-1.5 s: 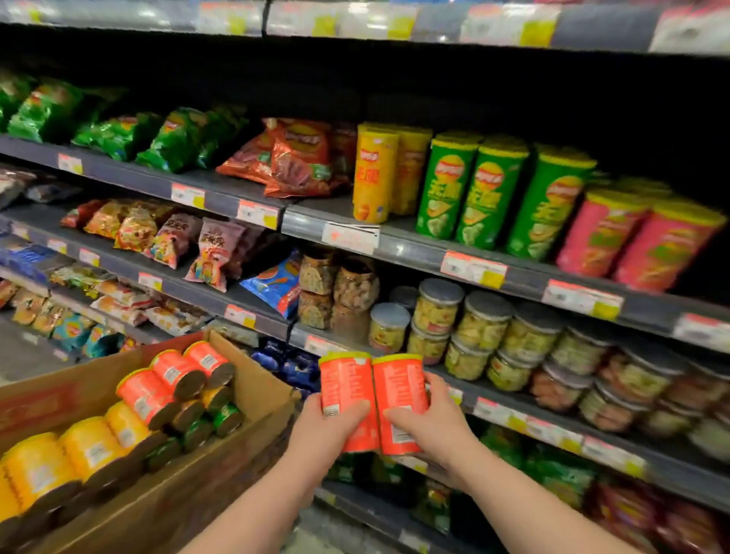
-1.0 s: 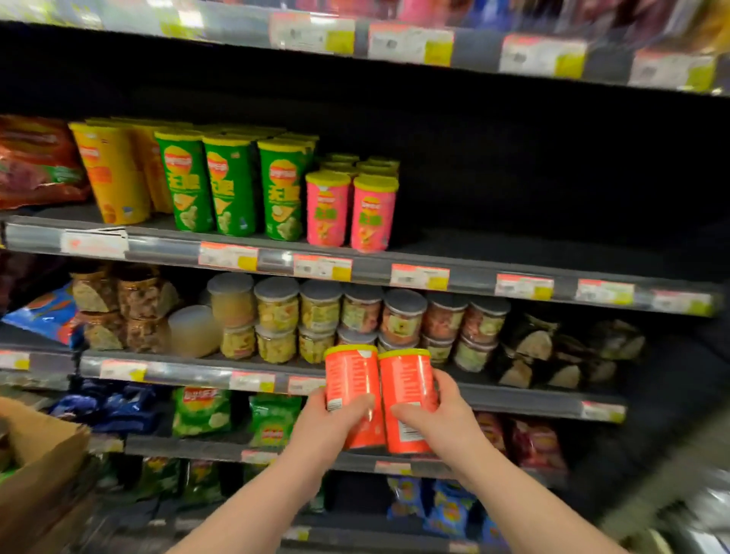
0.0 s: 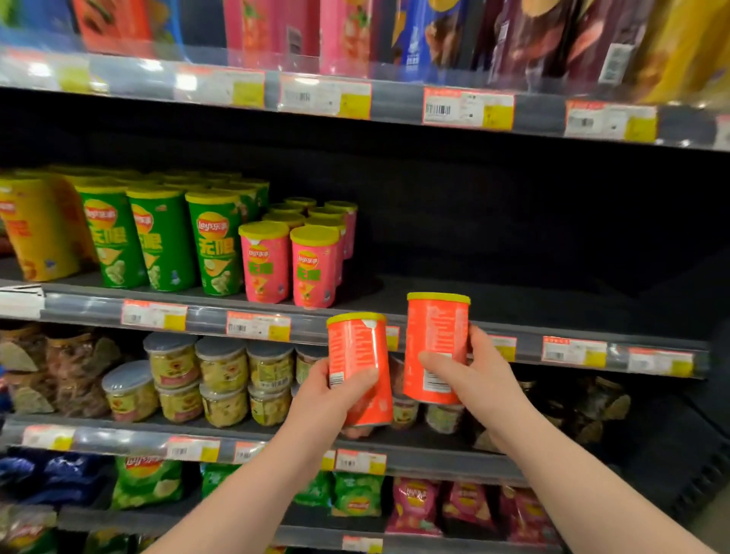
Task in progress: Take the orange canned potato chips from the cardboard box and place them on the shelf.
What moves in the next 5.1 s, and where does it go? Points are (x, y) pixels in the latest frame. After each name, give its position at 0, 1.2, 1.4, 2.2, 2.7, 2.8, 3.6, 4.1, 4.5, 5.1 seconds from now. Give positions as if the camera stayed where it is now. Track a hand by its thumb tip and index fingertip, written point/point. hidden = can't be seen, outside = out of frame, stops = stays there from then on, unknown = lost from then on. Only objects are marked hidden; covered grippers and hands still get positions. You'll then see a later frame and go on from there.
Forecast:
orange chip can: (437, 347) (378, 251) (376, 250) (372, 245) stops
orange chip can: (359, 369) (340, 312) (345, 309) (357, 301) (404, 268) (413, 259) (408, 252) stops
left hand: (375, 361)/(356, 354) (358, 309)/(336, 300) (363, 307)/(340, 297) (378, 295)/(352, 284) (428, 272)/(395, 239) (429, 283)/(384, 244) (423, 331)/(397, 301) (425, 329)/(393, 297) (410, 333)/(392, 296) (323, 447)/(302, 405)
right hand: (418, 353)/(441, 334) (367, 269)/(390, 240) (365, 269)/(384, 243) (370, 261)/(389, 244) (416, 267)/(396, 247) (414, 260)/(408, 241) (400, 273)/(417, 248) (403, 276)/(415, 252) (417, 282)/(421, 266) (333, 411)/(331, 393)

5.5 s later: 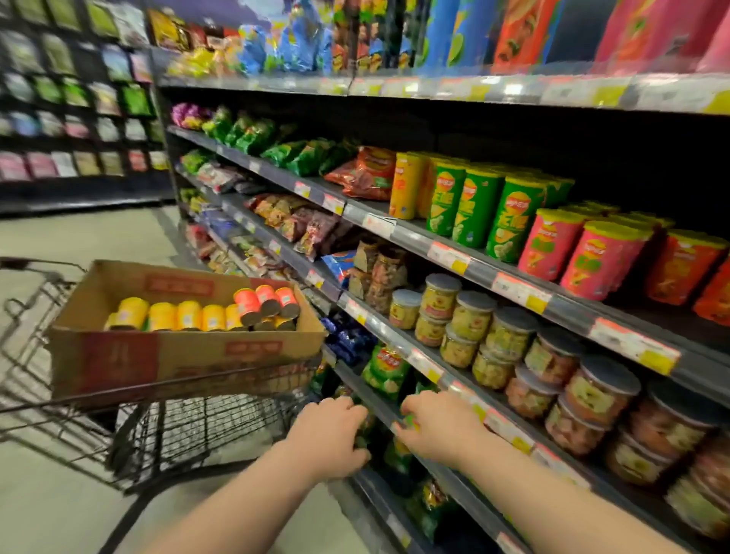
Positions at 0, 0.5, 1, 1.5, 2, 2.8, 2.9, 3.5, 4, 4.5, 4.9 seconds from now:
orange chip can: (248, 306) (248, 306) (248, 306) (248, 306) (248, 306) (248, 306) (248, 306) (245, 307) (243, 315) (232, 315) (232, 301)
left hand: (369, 447)/(362, 415) (249, 489)/(241, 460) (238, 412)/(229, 394) (237, 364)/(227, 354) (207, 320)/(207, 307) (207, 320)/(207, 312) (210, 317)/(208, 310) (247, 303)/(236, 303) (252, 303)/(236, 313) (241, 304)/(222, 312) (243, 289)/(227, 297)
right hand: (393, 425)/(402, 411) (273, 463)/(279, 443) (259, 394)/(263, 385) (263, 348)/(264, 344) (243, 317)/(247, 313) (250, 308)/(258, 304) (254, 304)/(261, 300) (256, 302)/(271, 296) (253, 302)/(272, 293) (251, 306)/(269, 298) (251, 301)/(275, 293)

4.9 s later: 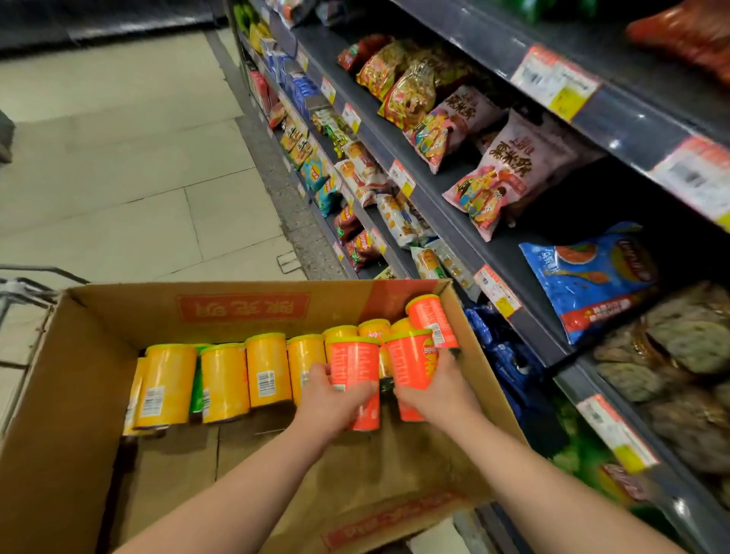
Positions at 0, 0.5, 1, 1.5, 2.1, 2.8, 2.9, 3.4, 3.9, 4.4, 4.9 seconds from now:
orange chip can: (413, 374) (450, 504) outside hidden hidden hidden hidden hidden hidden hidden hidden
orange chip can: (355, 383) (365, 490) outside hidden hidden hidden hidden hidden hidden hidden hidden
left hand: (383, 383)/(342, 367) (388, 531)/(358, 459) outside unknown
right hand: (393, 385)/(433, 346) (414, 515)/(479, 472) outside unknown

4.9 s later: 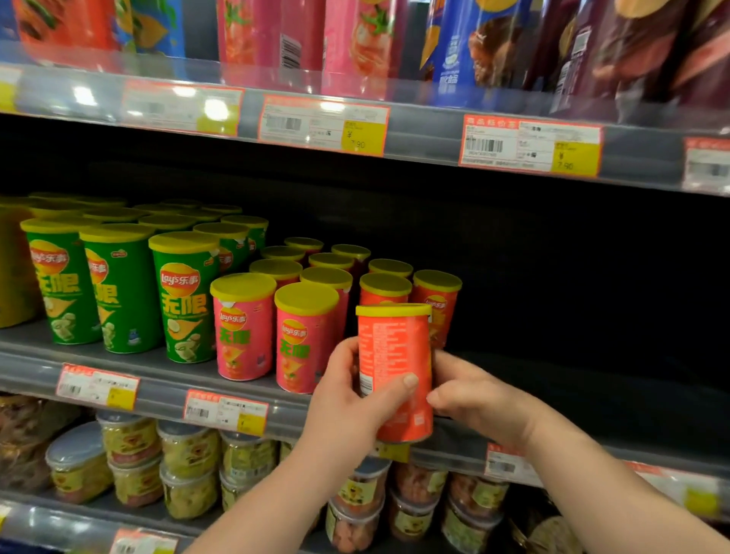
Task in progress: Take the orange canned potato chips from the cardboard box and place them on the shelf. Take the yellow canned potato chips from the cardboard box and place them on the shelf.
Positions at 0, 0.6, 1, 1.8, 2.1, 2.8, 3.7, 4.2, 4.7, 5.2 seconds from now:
orange chip can: (395, 372) (441, 340) (437, 328) (432, 326) (432, 326) (432, 326) hidden hidden hidden hidden
left hand: (422, 382)/(391, 338) (423, 457)/(406, 414) (423, 456)/(405, 412) (423, 441)/(407, 387) (419, 485)/(394, 424) outside unknown
right hand: (418, 400)/(385, 353) (421, 371)/(455, 326) (418, 361)/(448, 324) (438, 377)/(448, 345) (437, 432)/(432, 390) outside outside outside outside outside

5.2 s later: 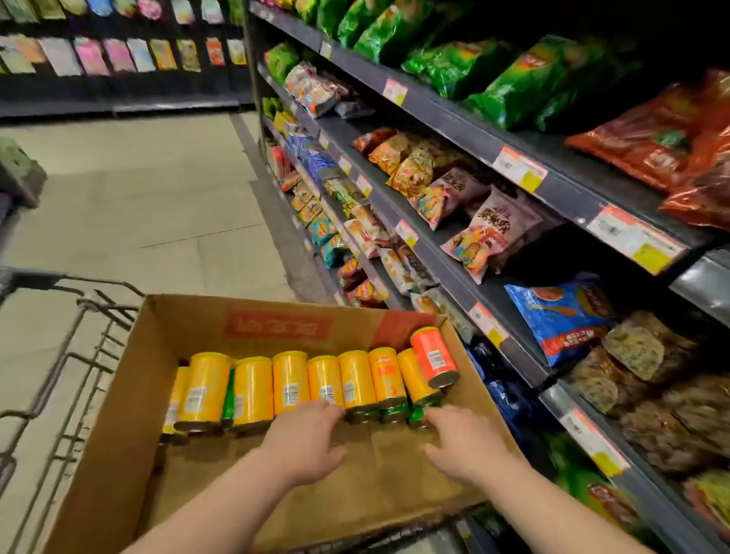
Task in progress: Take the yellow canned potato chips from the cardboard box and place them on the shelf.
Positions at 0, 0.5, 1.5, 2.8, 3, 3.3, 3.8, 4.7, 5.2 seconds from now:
orange chip can: (433, 356) (433, 356) (428, 360) (349, 397) (358, 392) (374, 385) (380, 398) outside hidden
yellow chip can: (417, 377) (417, 377) (417, 377) (416, 381) (420, 377) (424, 376) (435, 407) outside hidden
left hand: (351, 443)/(346, 406) (350, 430)/(345, 401) (401, 385)/(383, 374) (362, 387)/(332, 386) (372, 382)/(346, 380) (388, 377)/(364, 367) (398, 393)/(375, 379) outside unknown
right hand: (418, 440)/(419, 410) (426, 412)/(430, 394) (419, 379)/(439, 341) (404, 383)/(423, 378) (412, 375)/(423, 373) (419, 371)/(429, 368) (428, 402)/(443, 397) outside unknown

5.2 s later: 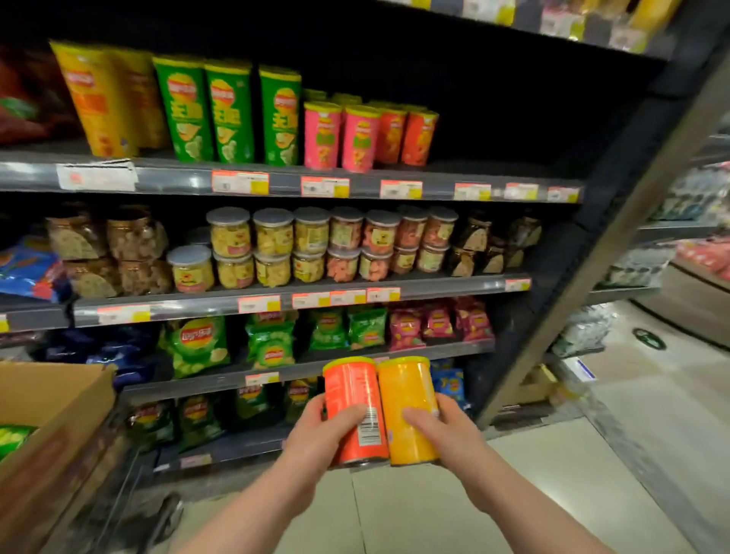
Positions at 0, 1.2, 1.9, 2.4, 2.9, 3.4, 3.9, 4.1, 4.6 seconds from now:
orange chip can: (355, 411) (460, 235) (429, 150) (424, 138) (415, 146) stops
yellow chip can: (409, 410) (500, 242) (480, 162) (479, 143) (456, 146) (445, 142) (437, 141) stops
left hand: (365, 405)/(348, 391) (468, 223)/(453, 222) (435, 148)/(425, 137) (438, 142)/(412, 118) (429, 164)/(401, 145) stops
right hand: (395, 409)/(407, 398) (498, 231)/(500, 233) (483, 155)/(480, 157) (481, 138)/(482, 136) (449, 149)/(458, 138) (437, 153)/(448, 139) (436, 157)/(441, 138) stops

